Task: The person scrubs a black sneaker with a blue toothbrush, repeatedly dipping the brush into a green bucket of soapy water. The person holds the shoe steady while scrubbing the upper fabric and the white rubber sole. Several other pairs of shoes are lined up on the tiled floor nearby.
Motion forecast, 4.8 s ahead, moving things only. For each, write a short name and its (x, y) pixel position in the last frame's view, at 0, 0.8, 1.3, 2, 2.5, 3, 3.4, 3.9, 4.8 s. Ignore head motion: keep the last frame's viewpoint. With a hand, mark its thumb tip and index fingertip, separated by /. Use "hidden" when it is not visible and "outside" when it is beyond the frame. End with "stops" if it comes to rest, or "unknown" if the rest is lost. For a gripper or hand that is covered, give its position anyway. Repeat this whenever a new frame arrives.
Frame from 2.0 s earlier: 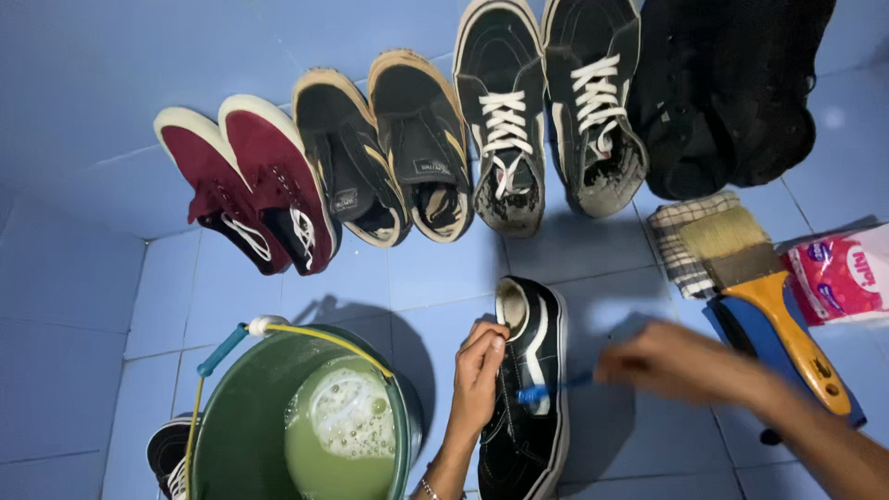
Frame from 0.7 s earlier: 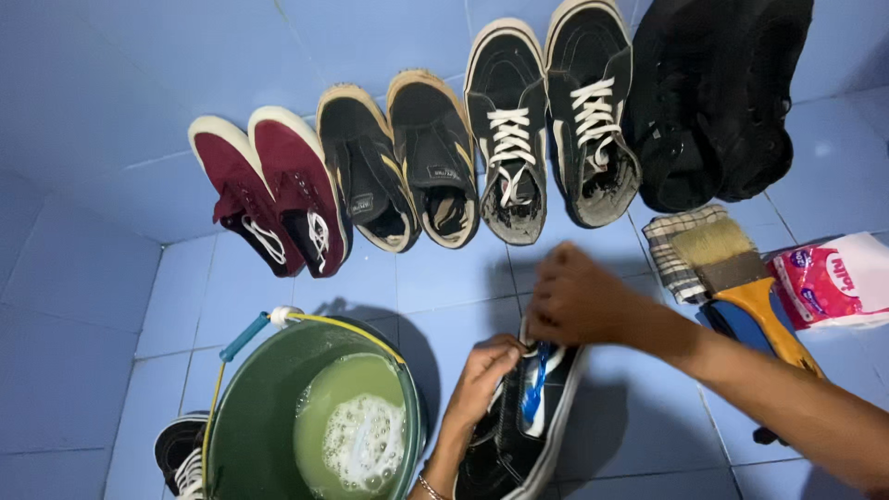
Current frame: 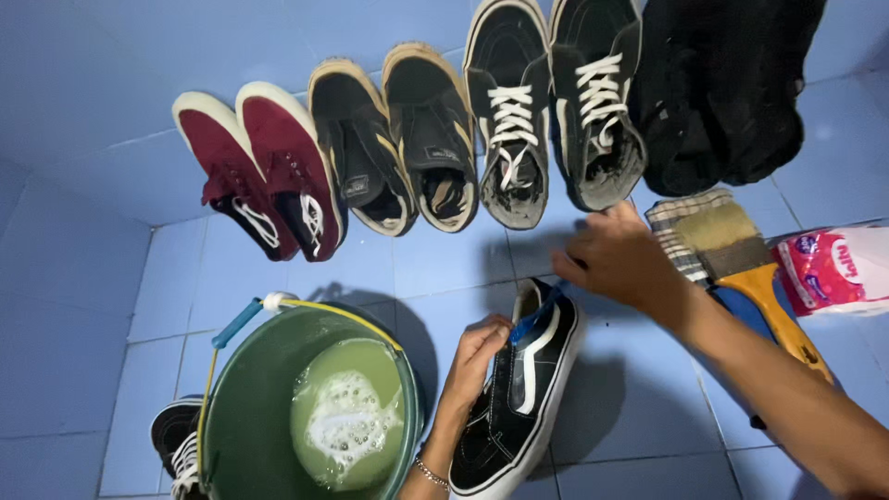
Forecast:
black sneaker with white stripe: (520, 392) (526, 389) (525, 392) (521, 384) (526, 387) (524, 389) (521, 388) (521, 387) (539, 380)
blue toothbrush: (547, 304) (574, 353) (574, 327) (581, 298) (568, 382) (569, 405) (582, 367) (571, 337) (568, 361)
right hand: (551, 272)/(583, 280) (609, 329)/(615, 330) (590, 277)/(605, 293) (597, 278)/(617, 292) (610, 382)/(604, 375) (617, 402)/(614, 416) (629, 402)/(615, 399) (608, 381)/(601, 384) (613, 383)/(602, 371)

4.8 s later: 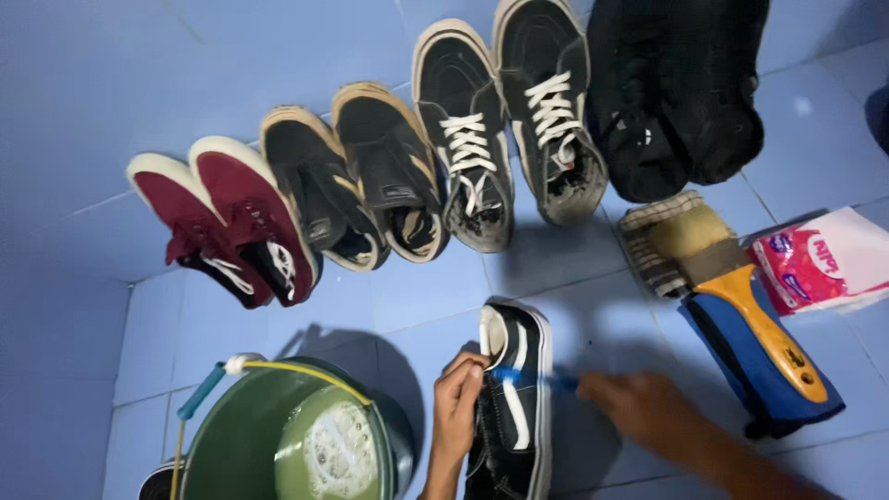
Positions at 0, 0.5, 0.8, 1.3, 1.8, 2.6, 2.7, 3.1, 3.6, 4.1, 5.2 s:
black sneaker with white stripe: (513, 411) (512, 422) (508, 429) (503, 436) (501, 433) (498, 409) (501, 402) (498, 390) (493, 389) (484, 388) (483, 386)
blue toothbrush: (550, 379) (542, 394) (548, 393) (556, 447) (559, 445) (551, 400) (557, 359) (552, 372) (552, 331) (544, 330) (552, 380)
left hand: (478, 370)/(494, 378) (475, 385)/(489, 399) (467, 383)/(485, 393) (470, 387)/(485, 402) (463, 382)/(482, 393) (458, 361)/(472, 378) (460, 356)/(475, 373) (461, 350)/(467, 368) (458, 346)/(470, 355) (452, 347)/(458, 365) (451, 347)/(461, 371)
right hand: (597, 398)/(585, 386) (590, 412)/(577, 400) (594, 404)/(591, 398) (602, 432)/(592, 440) (615, 427)/(596, 434) (596, 406)/(592, 415) (586, 374)/(596, 383) (594, 374)/(582, 379) (590, 366)/(585, 377) (590, 367)/(579, 377) (570, 378)/(576, 393)

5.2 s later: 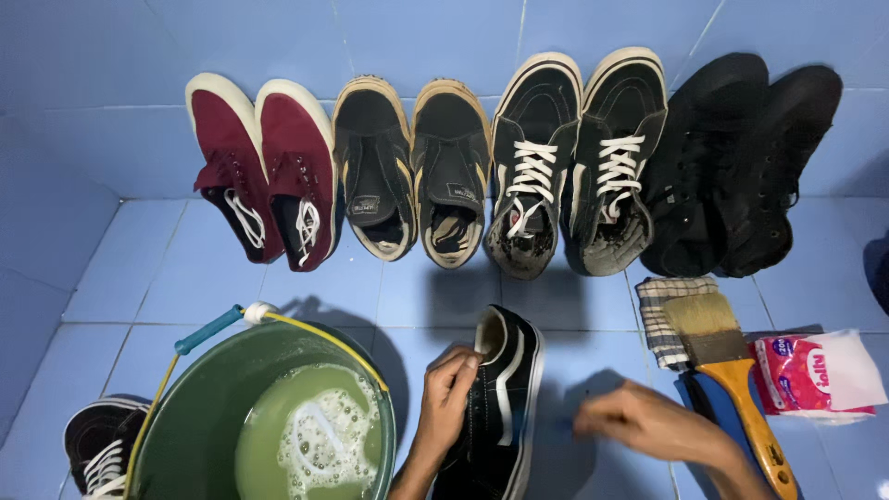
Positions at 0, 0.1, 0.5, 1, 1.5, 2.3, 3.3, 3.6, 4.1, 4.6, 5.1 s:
blue toothbrush: (558, 425) (554, 419) (543, 437) (545, 439) (553, 441) (539, 423) (554, 415) (560, 378) (553, 381) (561, 381) (551, 394)
right hand: (578, 428)/(579, 444) (582, 416)/(573, 426) (566, 432)/(560, 447) (566, 435)/(568, 453) (579, 438)/(584, 459) (578, 423)/(558, 420) (585, 419)/(581, 428) (577, 406)/(588, 426) (575, 406)/(577, 425) (578, 399)/(589, 418) (571, 408)/(581, 417)

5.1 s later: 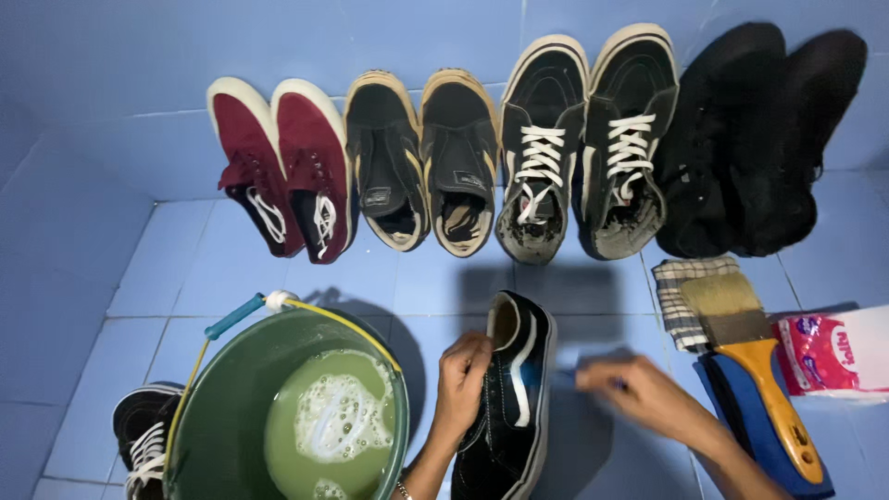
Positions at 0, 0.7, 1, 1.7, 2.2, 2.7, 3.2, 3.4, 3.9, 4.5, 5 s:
blue toothbrush: (563, 374) (563, 386) (553, 406) (556, 350) (564, 365) (553, 373) (549, 407) (552, 411) (559, 379) (552, 402) (556, 367)
right hand: (582, 387)/(593, 395) (581, 399)/(597, 418) (576, 405)/(582, 420) (579, 366)/(579, 389) (586, 359)/(593, 384) (575, 383)/(588, 407) (573, 408)/(592, 429) (571, 422)/(599, 438) (585, 414)/(579, 424) (578, 419)/(583, 436) (588, 395)/(573, 402)

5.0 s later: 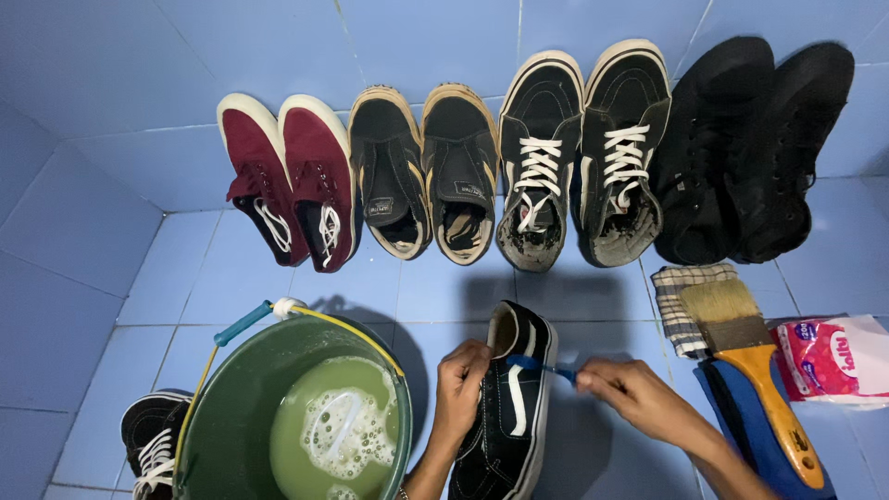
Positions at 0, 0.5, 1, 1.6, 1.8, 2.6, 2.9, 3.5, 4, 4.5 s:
blue toothbrush: (557, 371) (553, 375) (559, 373) (574, 348) (571, 367) (577, 367) (580, 358) (577, 352) (580, 360) (571, 369)
left hand: (488, 357)/(478, 387) (489, 358)/(479, 388) (492, 364)/(485, 389) stops
right hand: (589, 398)/(574, 406) (584, 400)/(579, 416) (584, 388)/(586, 409) (592, 362)/(606, 387) (595, 377)/(596, 397) (601, 375)/(606, 398) (603, 369)/(614, 393) (597, 371)/(605, 400) (586, 387)/(597, 405) (593, 385)/(606, 411)

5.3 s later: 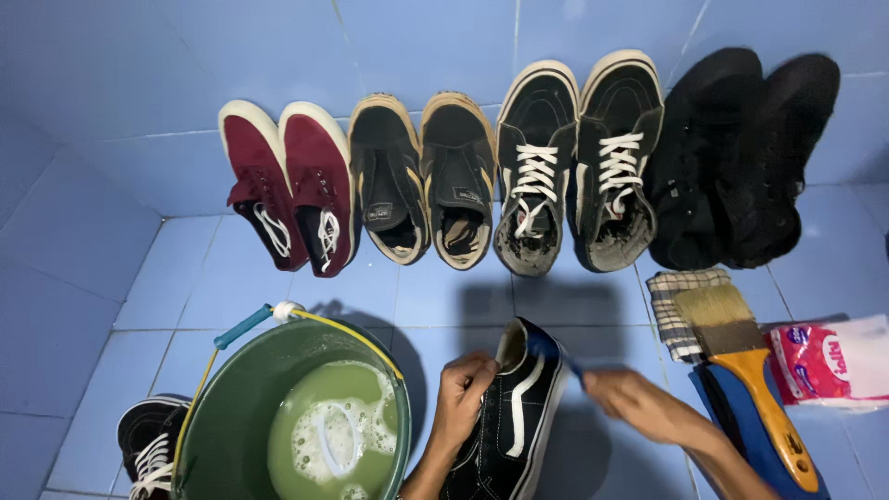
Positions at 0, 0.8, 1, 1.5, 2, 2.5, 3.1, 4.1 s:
blue toothbrush: (571, 365) (570, 360) (554, 378) (560, 444) (551, 312) (313, 382) (366, 449) hidden
left hand: (496, 369)/(484, 397) (493, 368)/(483, 396) (493, 367)/(479, 396) (494, 372)/(494, 386) outside/(491, 484) outside outside outside
right hand: (588, 387)/(609, 415) (582, 387)/(599, 414) (575, 396)/(574, 412) (596, 443)/(590, 459) (574, 345)/(596, 374) (352, 399)/(329, 370) (397, 449)/(407, 455) (385, 395)/(383, 397)

